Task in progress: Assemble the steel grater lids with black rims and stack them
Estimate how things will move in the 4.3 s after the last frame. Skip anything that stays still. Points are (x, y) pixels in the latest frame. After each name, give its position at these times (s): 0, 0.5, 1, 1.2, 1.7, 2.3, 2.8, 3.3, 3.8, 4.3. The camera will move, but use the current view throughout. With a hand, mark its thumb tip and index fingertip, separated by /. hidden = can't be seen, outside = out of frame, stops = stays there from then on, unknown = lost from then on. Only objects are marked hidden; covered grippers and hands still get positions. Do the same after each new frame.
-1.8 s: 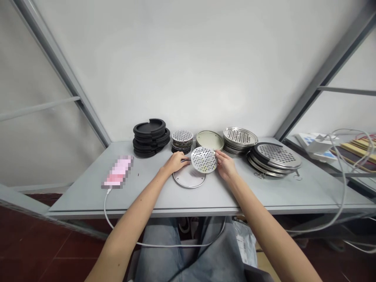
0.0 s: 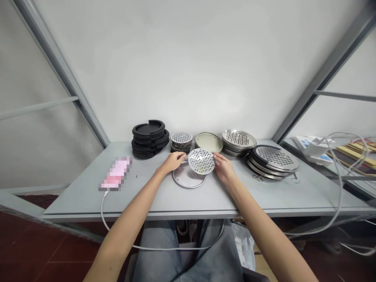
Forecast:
small perforated steel disc: (201, 161) (195, 163) (192, 167) (191, 167) (189, 172) stops
left hand: (185, 155)/(188, 155) (177, 165)/(178, 161) (185, 185)/(182, 156) (185, 186)/(182, 156) (185, 185)/(182, 160) (185, 185)/(183, 166) (185, 184)/(183, 162) (185, 186)/(184, 164) (185, 188)/(184, 162) (185, 187)/(183, 166)
right hand: (211, 155)/(213, 153) (205, 159)/(207, 155) (201, 160)/(203, 158) (201, 160)/(203, 158) (199, 164)/(197, 163) (199, 165)/(196, 163) (193, 168)/(194, 163) (192, 174)/(193, 161) (193, 170)/(195, 159) (193, 171)/(193, 161)

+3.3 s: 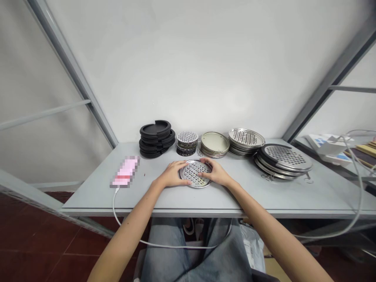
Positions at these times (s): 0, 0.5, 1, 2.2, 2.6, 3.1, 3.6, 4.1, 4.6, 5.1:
right hand: (198, 174)/(199, 160) (199, 170)/(201, 159) (199, 171)/(199, 161) (201, 172)/(201, 165) (201, 172)/(202, 164) (200, 171)/(199, 164) (206, 167)/(203, 164) (209, 170)/(204, 166) (206, 166)/(206, 170) (205, 166)/(202, 166)

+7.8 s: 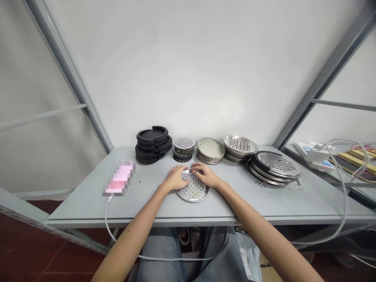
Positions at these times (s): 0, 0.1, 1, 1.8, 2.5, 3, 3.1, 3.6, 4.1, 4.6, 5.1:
left hand: (188, 181)/(188, 168) (188, 182)/(188, 169) (188, 182)/(189, 170) (191, 177)/(190, 173) (195, 191)/(190, 174) (190, 204)/(190, 173) stops

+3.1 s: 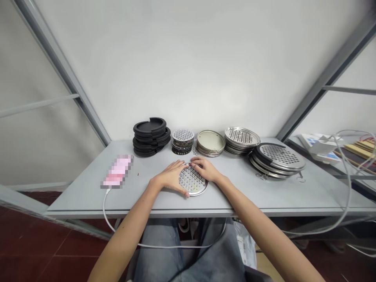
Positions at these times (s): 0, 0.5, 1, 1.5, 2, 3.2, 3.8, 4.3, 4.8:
small perforated steel disc: (192, 179) (192, 179) (192, 180) (191, 180) (192, 180) (190, 171) stops
shallow round steel tray: (192, 180) (192, 180) (192, 181) (191, 181) (192, 181) (190, 172) stops
left hand: (187, 197)/(189, 166) (189, 199)/(189, 165) (189, 198)/(189, 165) (189, 198)/(189, 165) (189, 198)/(190, 165) (187, 190)/(184, 158) (188, 185)/(183, 155) (187, 186)/(185, 157) (188, 186)/(184, 160)
right hand: (192, 164)/(188, 166) (192, 164)/(187, 167) (191, 165)/(189, 170) (191, 164)/(189, 170) (191, 163)/(187, 169) (193, 177)/(193, 156) (196, 188)/(192, 156) stops

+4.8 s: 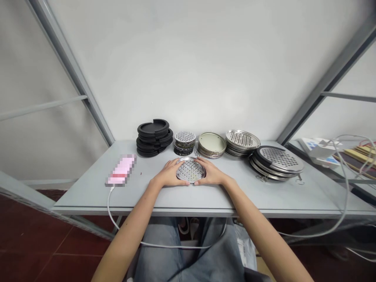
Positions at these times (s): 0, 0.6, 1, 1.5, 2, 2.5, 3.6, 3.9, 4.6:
slotted steel grater lid: (243, 139) (243, 139) (243, 139) (243, 139) (243, 139) (243, 139) (240, 138) (240, 137) (227, 134)
right hand: (195, 186)/(194, 159) (196, 186)/(193, 160) (196, 185)/(194, 158) (195, 185)/(193, 160) (195, 185)/(194, 160) (194, 184)/(193, 160) (236, 140)/(234, 142) (240, 137)/(238, 138) (232, 137)/(228, 137)

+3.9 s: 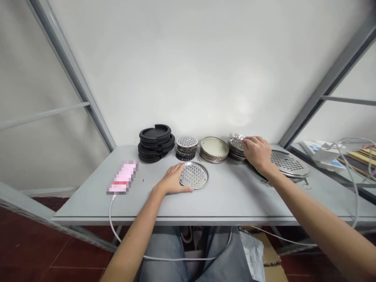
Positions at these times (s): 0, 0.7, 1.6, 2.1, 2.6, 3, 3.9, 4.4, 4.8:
slotted steel grater lid: (243, 142) (230, 139) (195, 156) (195, 164) (194, 170) stops
left hand: (193, 192)/(188, 162) (192, 193)/(188, 163) (188, 172)/(177, 149) (191, 178)/(183, 157) (192, 185)/(186, 163) (191, 190)/(184, 167) (190, 186)/(185, 164) (189, 190)/(184, 164) (188, 190)/(183, 167)
right hand: (243, 142)/(241, 143) (236, 142)/(231, 142) (212, 152)/(209, 154) (210, 158)/(206, 153) (201, 187)/(199, 159) (200, 191)/(198, 161) (200, 188)/(198, 162) (199, 189)/(198, 162) (199, 190)/(197, 162)

